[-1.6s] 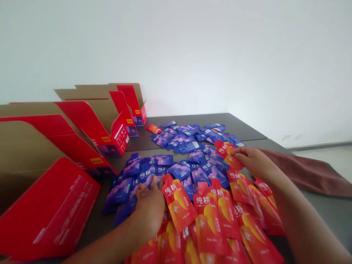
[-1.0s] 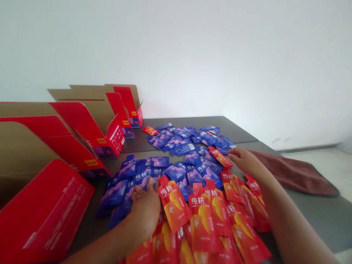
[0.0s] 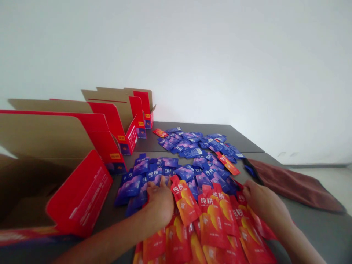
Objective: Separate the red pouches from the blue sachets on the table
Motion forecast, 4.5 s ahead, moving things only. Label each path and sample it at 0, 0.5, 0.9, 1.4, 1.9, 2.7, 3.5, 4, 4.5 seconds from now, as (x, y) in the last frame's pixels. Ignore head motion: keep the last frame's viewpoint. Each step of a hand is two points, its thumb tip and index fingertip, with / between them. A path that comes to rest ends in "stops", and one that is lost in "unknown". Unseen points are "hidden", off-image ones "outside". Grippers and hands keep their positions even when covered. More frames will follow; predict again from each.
red mango pouch: (228, 164) (228, 164) (228, 164) (228, 164) (228, 164) (228, 164) (228, 164) (223, 161) (234, 194)
red mango pouch: (244, 197) (221, 195) (228, 200) stops
left hand: (166, 208)/(168, 185) (165, 196)/(169, 182) (163, 193)/(167, 179) (163, 195)/(168, 178) (164, 199)/(168, 178) (165, 200)/(168, 178) (162, 199)/(168, 178) (163, 200)/(169, 178) (165, 203)/(170, 179)
right hand: (245, 186)/(245, 193) (221, 198)/(214, 196) (187, 200)/(184, 195) (180, 218)/(178, 194) (254, 188)/(256, 179) (249, 205)/(247, 194) (243, 174)/(244, 168) (224, 166)/(227, 158) (222, 193)/(220, 179)

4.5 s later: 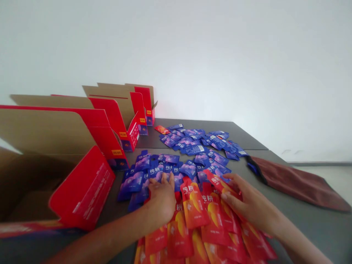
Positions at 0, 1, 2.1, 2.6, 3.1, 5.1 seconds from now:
red mango pouch: (238, 192) (259, 211) (259, 211) (259, 211) hidden hidden
right hand: (225, 190)/(223, 176) (185, 228)/(180, 207) (150, 259)/(153, 215) (165, 233)/(160, 205) (194, 165)/(194, 159) (217, 185)/(208, 177)

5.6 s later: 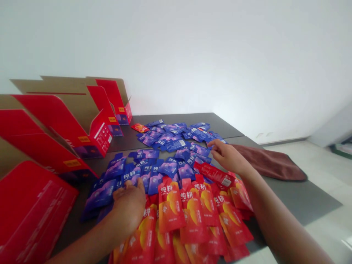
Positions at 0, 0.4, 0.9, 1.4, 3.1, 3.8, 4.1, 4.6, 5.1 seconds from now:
red mango pouch: (140, 128) (140, 128) (140, 128) (140, 128) (154, 135) (186, 187) (194, 186) (188, 196) (189, 196)
red mango pouch: (214, 175) (210, 175) (209, 170) (211, 190) hidden hidden hidden hidden hidden
right hand: (213, 150)/(208, 147) (211, 179)/(207, 169) (213, 168)/(210, 163) (207, 186)/(206, 176) (164, 120)/(160, 122) (193, 165)/(193, 163) (192, 164)/(187, 162) (187, 171)/(180, 174) (188, 171)/(180, 175)

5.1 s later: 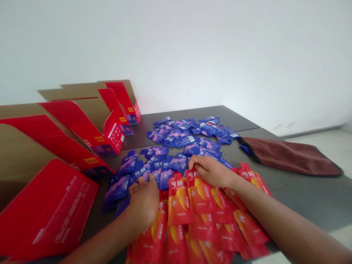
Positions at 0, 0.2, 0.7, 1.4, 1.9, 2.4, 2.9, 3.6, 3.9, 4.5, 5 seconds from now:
right hand: (198, 167)/(190, 171) (196, 168)/(190, 171) (195, 168)/(189, 172) (195, 168)/(190, 172) (194, 169)/(189, 173) (194, 170)/(189, 175) (193, 171)/(189, 175) (195, 169)/(190, 173) (194, 170)/(189, 174) stops

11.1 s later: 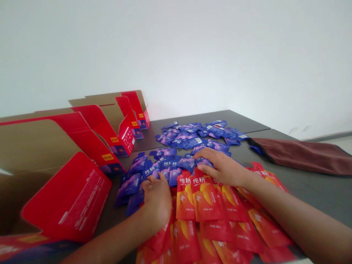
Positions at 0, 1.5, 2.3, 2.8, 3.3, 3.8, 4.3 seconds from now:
red mango pouch: hidden hidden hidden hidden (219, 126) (216, 127) (212, 130)

